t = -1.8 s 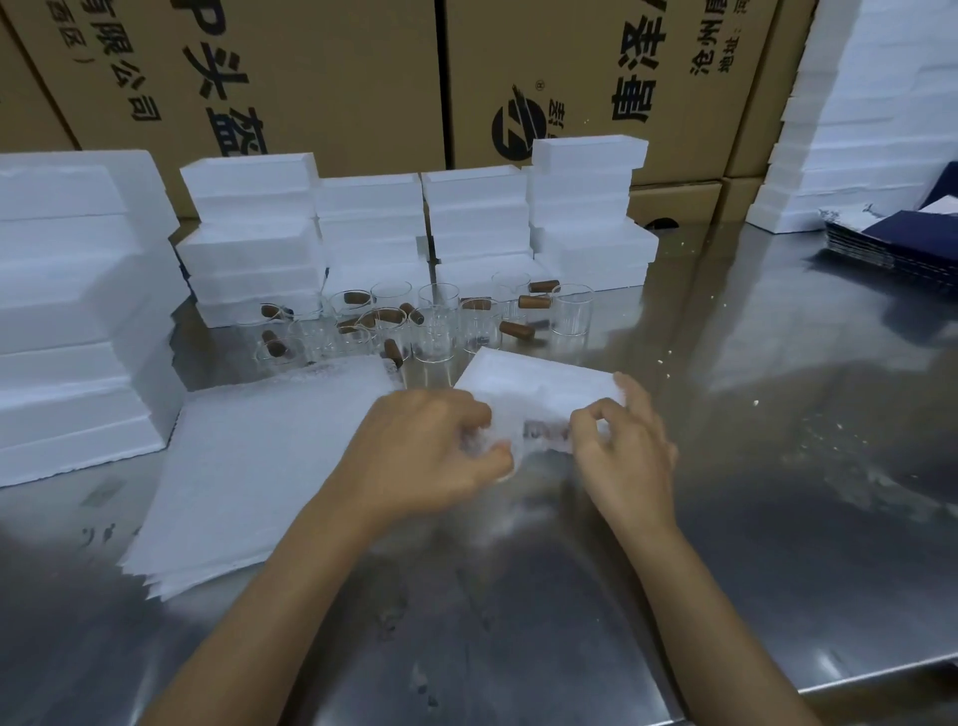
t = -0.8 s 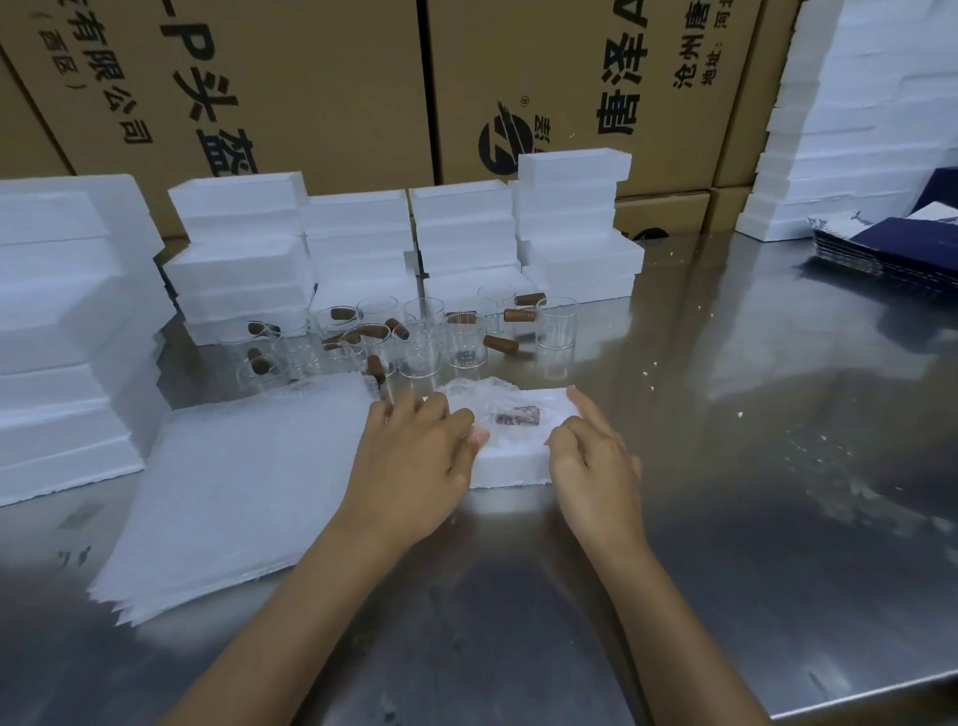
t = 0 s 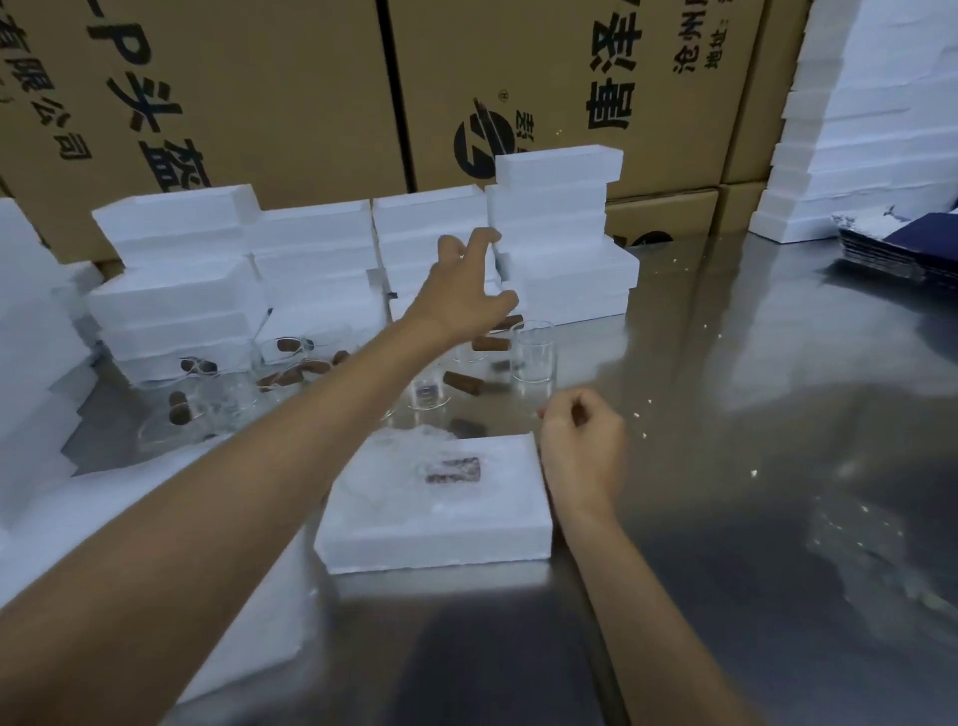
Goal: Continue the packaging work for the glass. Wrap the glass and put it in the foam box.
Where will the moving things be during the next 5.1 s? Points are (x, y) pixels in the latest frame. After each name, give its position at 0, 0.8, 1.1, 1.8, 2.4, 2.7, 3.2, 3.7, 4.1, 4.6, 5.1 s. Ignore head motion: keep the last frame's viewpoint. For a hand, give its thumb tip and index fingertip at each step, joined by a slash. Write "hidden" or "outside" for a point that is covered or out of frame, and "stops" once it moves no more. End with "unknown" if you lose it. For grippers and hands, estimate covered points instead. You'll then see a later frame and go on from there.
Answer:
white foam box base: (437, 506) (437, 506) (437, 506) (449, 527) (461, 512) (383, 406) outside outside stops
white foam box lid: (570, 269) (570, 252) (469, 313) (446, 451) (467, 451) (391, 342) outside outside outside stops
white foam box base: (172, 295) (172, 295) (172, 295) (172, 295) (172, 295) (172, 295) (172, 295) (172, 295) (172, 295) (161, 290) (393, 375)
left hand: (509, 295)/(499, 243) (528, 271)/(513, 247) (388, 353)/(381, 310) (357, 525)/(352, 475) (365, 524)/(351, 455) (242, 411)/(169, 335) outside outside (180, 353)/(180, 298) (195, 294)/(186, 281) (445, 435)/(469, 406)
right hand: (562, 401)/(545, 419) (563, 400)/(550, 412) (591, 403)/(565, 404) (497, 433)/(483, 398) (454, 543)/(521, 419) (342, 432)/(431, 298) outside outside (326, 396)/(313, 363) (440, 417)/(417, 410) (559, 381)/(545, 377)

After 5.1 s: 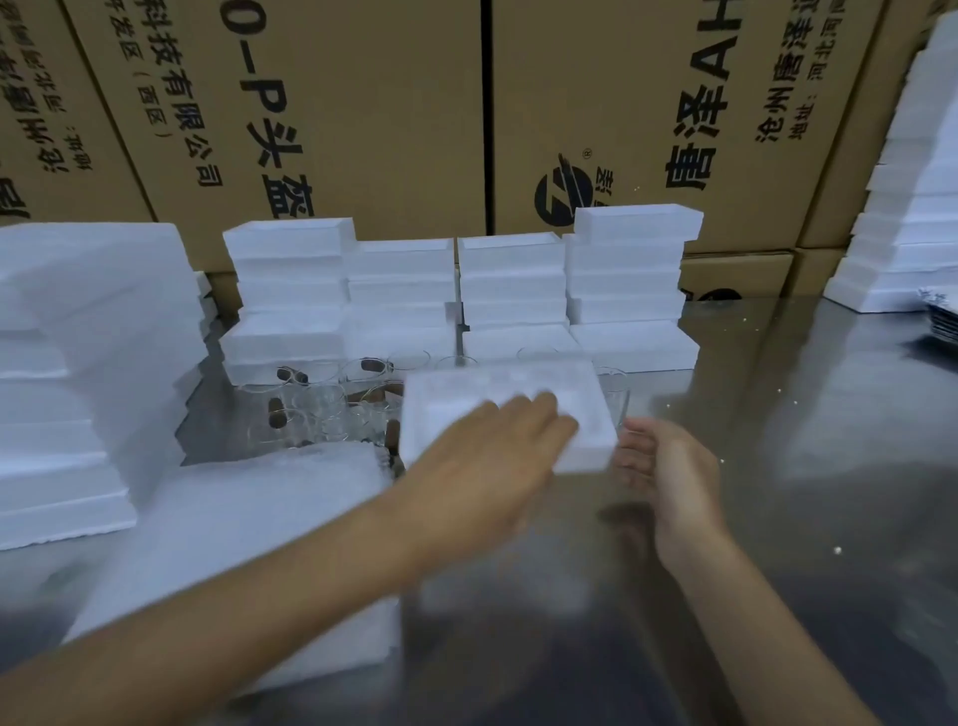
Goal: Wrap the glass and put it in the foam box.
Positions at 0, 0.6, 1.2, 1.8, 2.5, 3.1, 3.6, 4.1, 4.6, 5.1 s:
white foam box base: (506, 412) (534, 531) stops
glass cup with wooden handle: (496, 410) (496, 410) (522, 376) (356, 480) (359, 522) (443, 438) (423, 444) (400, 439) (392, 445) (471, 550)
clear bubble wrap bag: (247, 546) (247, 546) (276, 557) (258, 530) (334, 504) (419, 449) (449, 478) (459, 464) (453, 396) (498, 500)
left hand: (531, 471)/(558, 446) (372, 454)/(363, 461) (308, 479)/(320, 496) (296, 430)/(280, 465) (342, 426)/(358, 441) (353, 398)/(333, 336) (375, 418)/(395, 383) (405, 449)/(401, 399) (388, 423)/(405, 391) (484, 544)/(474, 471)
right hand: (636, 431)/(622, 426) (592, 398)/(578, 391) (549, 395)/(554, 400) (399, 506)/(398, 522) (398, 529)/(411, 554) (494, 510)/(452, 486) unknown

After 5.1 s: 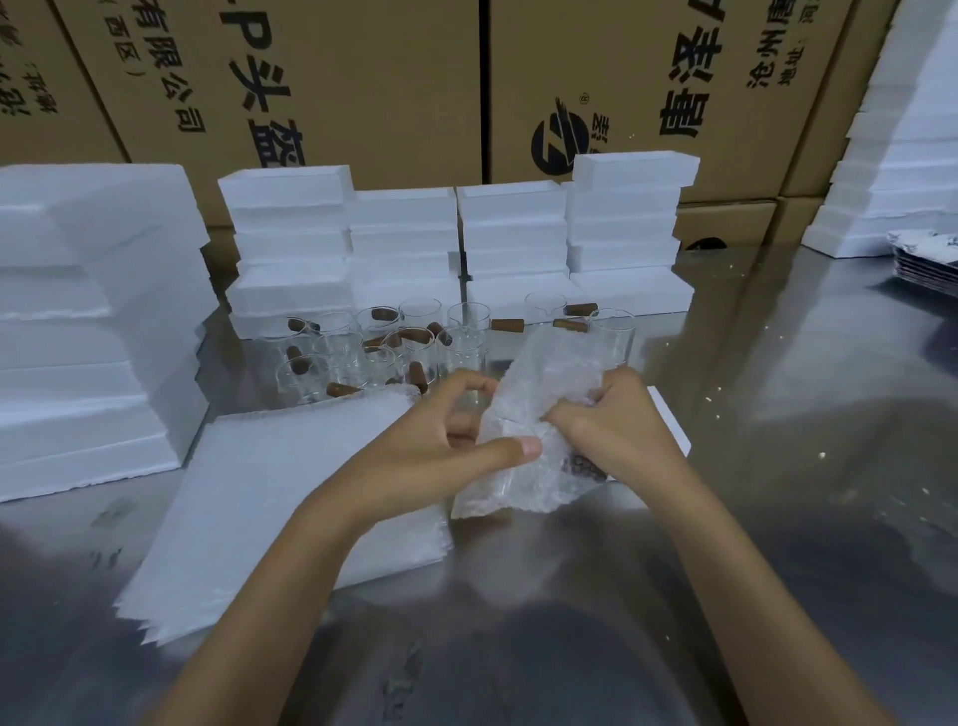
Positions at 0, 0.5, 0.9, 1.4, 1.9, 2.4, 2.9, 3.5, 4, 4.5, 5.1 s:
white foam box base: (659, 422) (659, 422) (659, 422) (659, 422) (570, 414) (570, 423) (556, 443) (546, 430) (552, 419) (549, 422) (541, 451)
glass cup with wooden handle: (512, 464) (498, 472) (487, 477) (494, 475) (503, 459) (494, 437) (521, 417) (506, 404) (506, 404) (506, 404) hidden
clear bubble wrap bag: (536, 419) (503, 427) (480, 447) (494, 472) (513, 456) (503, 434) (530, 415) (514, 403) (514, 403) (514, 403) hidden
white foam box lid: (521, 293) (521, 293) (521, 293) (521, 293) (521, 293) (521, 293) (521, 293) (521, 293) (529, 296) (536, 270) (557, 386)
left hand: (539, 446)/(515, 392) (499, 455)/(503, 424) (487, 462)/(494, 401) (482, 451)/(486, 476) (539, 485)/(462, 485) (523, 456)/(498, 398) (522, 425)/(514, 389) (502, 312)/(503, 299) (506, 318)/(491, 284) (512, 284)/(494, 243) (493, 422)/(507, 352)
right hand: (538, 405)/(553, 419) (515, 423)/(546, 438) (499, 441)/(500, 476) (518, 429)/(514, 466) (578, 380)/(541, 395) (611, 405)/(607, 374) (587, 415)/(576, 379) (577, 389)/(567, 378) (592, 373)/(577, 375) (605, 367)/(576, 371) (682, 352)/(631, 360)

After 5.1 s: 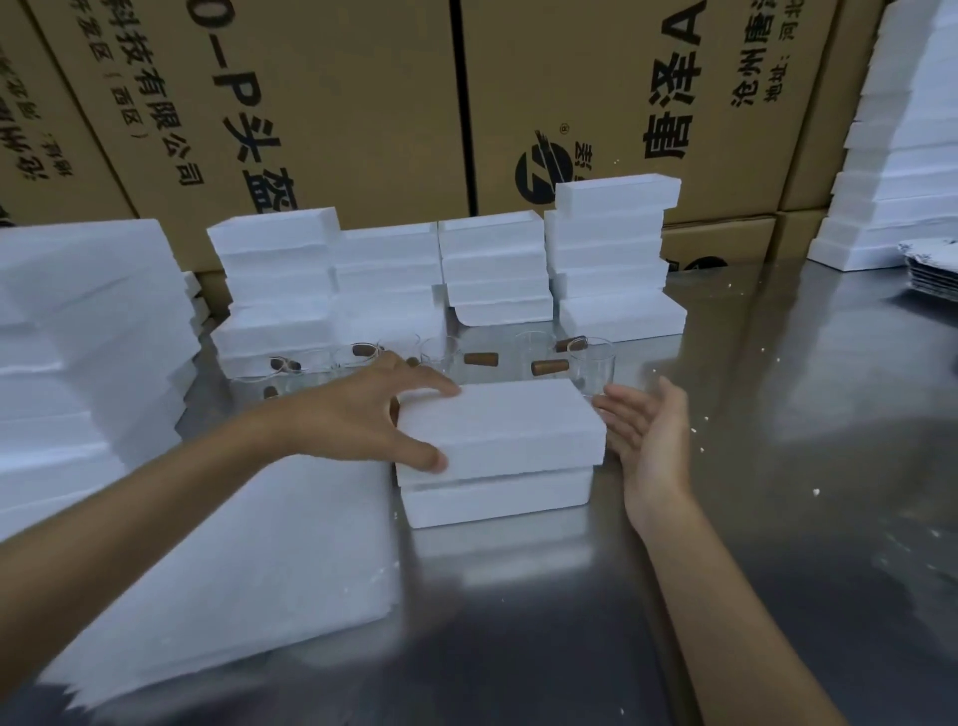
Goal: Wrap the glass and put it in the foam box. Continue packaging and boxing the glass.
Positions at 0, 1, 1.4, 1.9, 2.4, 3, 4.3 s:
white foam box base: (497, 494) (545, 496) (785, 408) (779, 311) (763, 316) stops
white foam box lid: (501, 427) (560, 437) (782, 368) (785, 285) (777, 284) (767, 282) (767, 282)
white foam box base: (617, 193) (617, 193) (617, 193) (617, 193) (612, 197) (584, 194) (579, 464)
clear bubble wrap bag: (247, 561) (247, 561) (247, 561) (247, 561) (247, 561) (247, 561) (296, 538)
left hand: (443, 464)/(463, 390) (511, 478)/(508, 395) (715, 386)/(690, 351) (676, 378)/(685, 372) (657, 359)/(671, 362) (672, 378)/(688, 394) (368, 480)/(319, 491)
right hand: (654, 382)/(601, 392) (491, 509)/(514, 444) (689, 402)/(733, 358) (727, 320)/(761, 279) (620, 223)/(605, 168) (567, 214)/(541, 192) (382, 414)/(382, 419)

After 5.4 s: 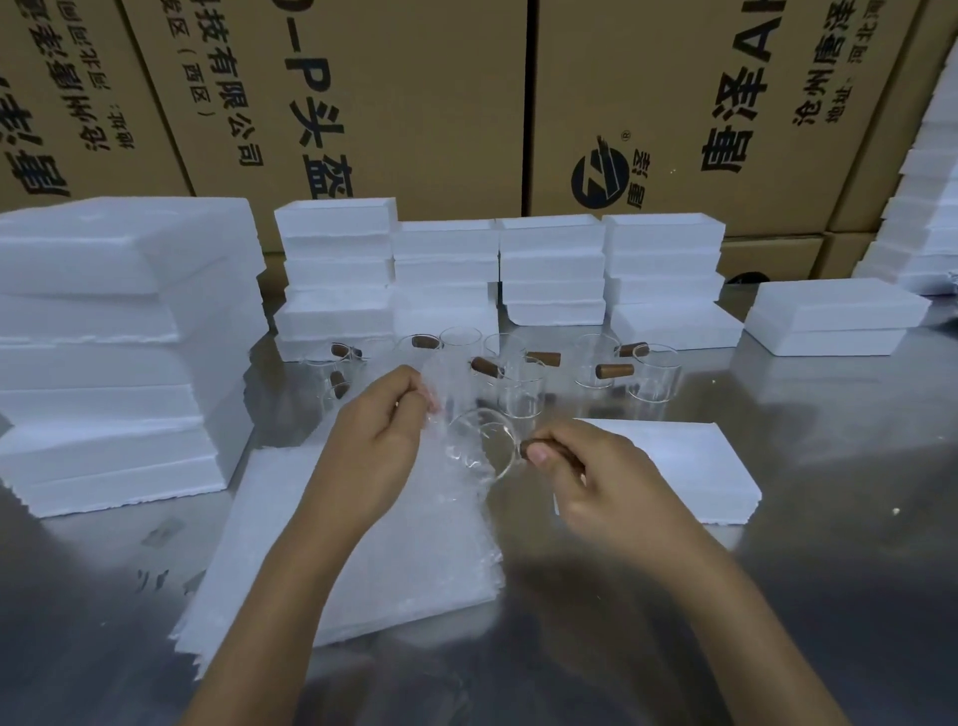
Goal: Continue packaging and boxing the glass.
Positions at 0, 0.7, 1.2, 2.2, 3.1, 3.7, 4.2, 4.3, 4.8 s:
glass cup with wooden handle: (482, 446) (499, 426) (526, 385) (511, 410) (473, 425) (470, 433) (446, 414) (438, 414) (477, 418)
clear bubble wrap bag: (389, 494) (456, 425) (440, 337) (453, 384) (470, 413) (491, 424) (460, 401) (451, 404) (514, 362)
left hand: (415, 392)/(438, 417) (455, 393)/(470, 367) (502, 422)/(532, 420) (527, 430)/(573, 429) (434, 357)/(436, 352) (473, 373)/(492, 380) (424, 352)/(463, 355) (403, 347)/(454, 348) (472, 383)/(500, 354)
right hand: (536, 447)/(531, 462) (559, 418)/(543, 471) (564, 408)/(560, 436) (532, 439)/(527, 472) (527, 422)/(522, 460) (500, 455)/(513, 509) (496, 457)/(507, 507) (495, 458)/(517, 495) (524, 416)/(514, 405)

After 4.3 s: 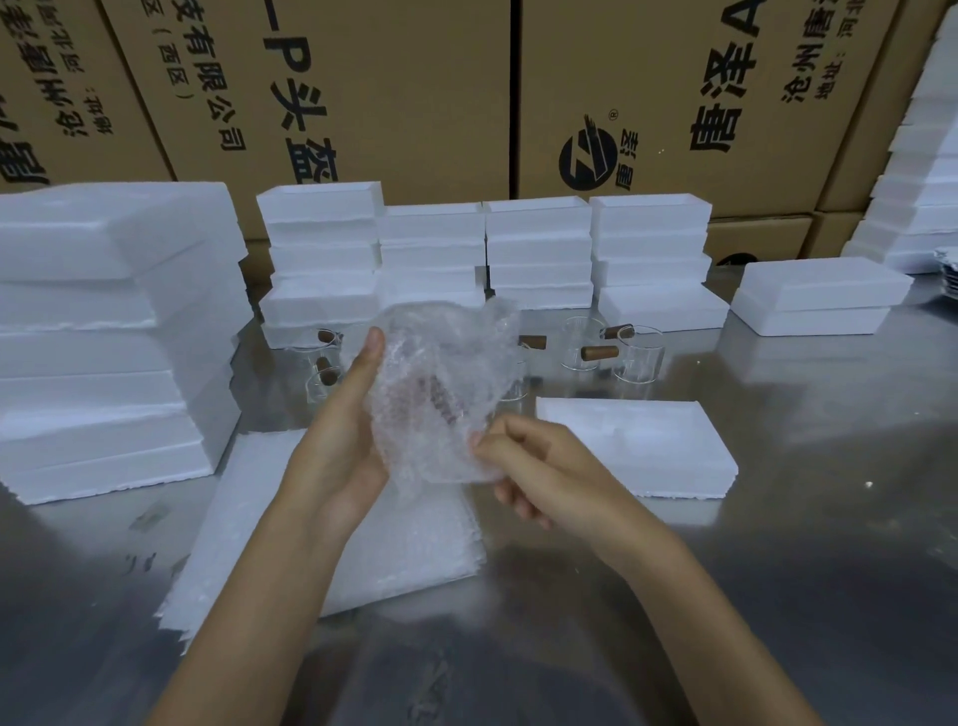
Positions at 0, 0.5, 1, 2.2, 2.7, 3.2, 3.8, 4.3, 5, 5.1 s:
glass cup with wooden handle: (419, 397) (459, 400) (537, 493) (513, 489) (529, 437) (583, 416) (586, 407) stops
clear bubble wrap bag: (442, 389) (508, 346) (542, 455) (513, 486) (541, 430) (592, 413) (593, 405) stops
left hand: (380, 330)/(433, 330) (449, 364)/(477, 335) (543, 496)/(540, 447) (520, 481)/(519, 466) (560, 453)/(514, 406) (592, 432)/(600, 376) (599, 420)/(596, 371) (599, 421)/(595, 371) (596, 389)/(558, 335) (537, 363)/(511, 321)
right hand: (471, 437)/(494, 473) (500, 396)/(492, 386) (567, 439)/(582, 451) (530, 465)/(535, 506) (667, 433)/(699, 407) (656, 430)/(680, 395) (689, 347)/(728, 296) (673, 322)/(693, 305) (730, 313)/(744, 304) (721, 328)/(732, 314)

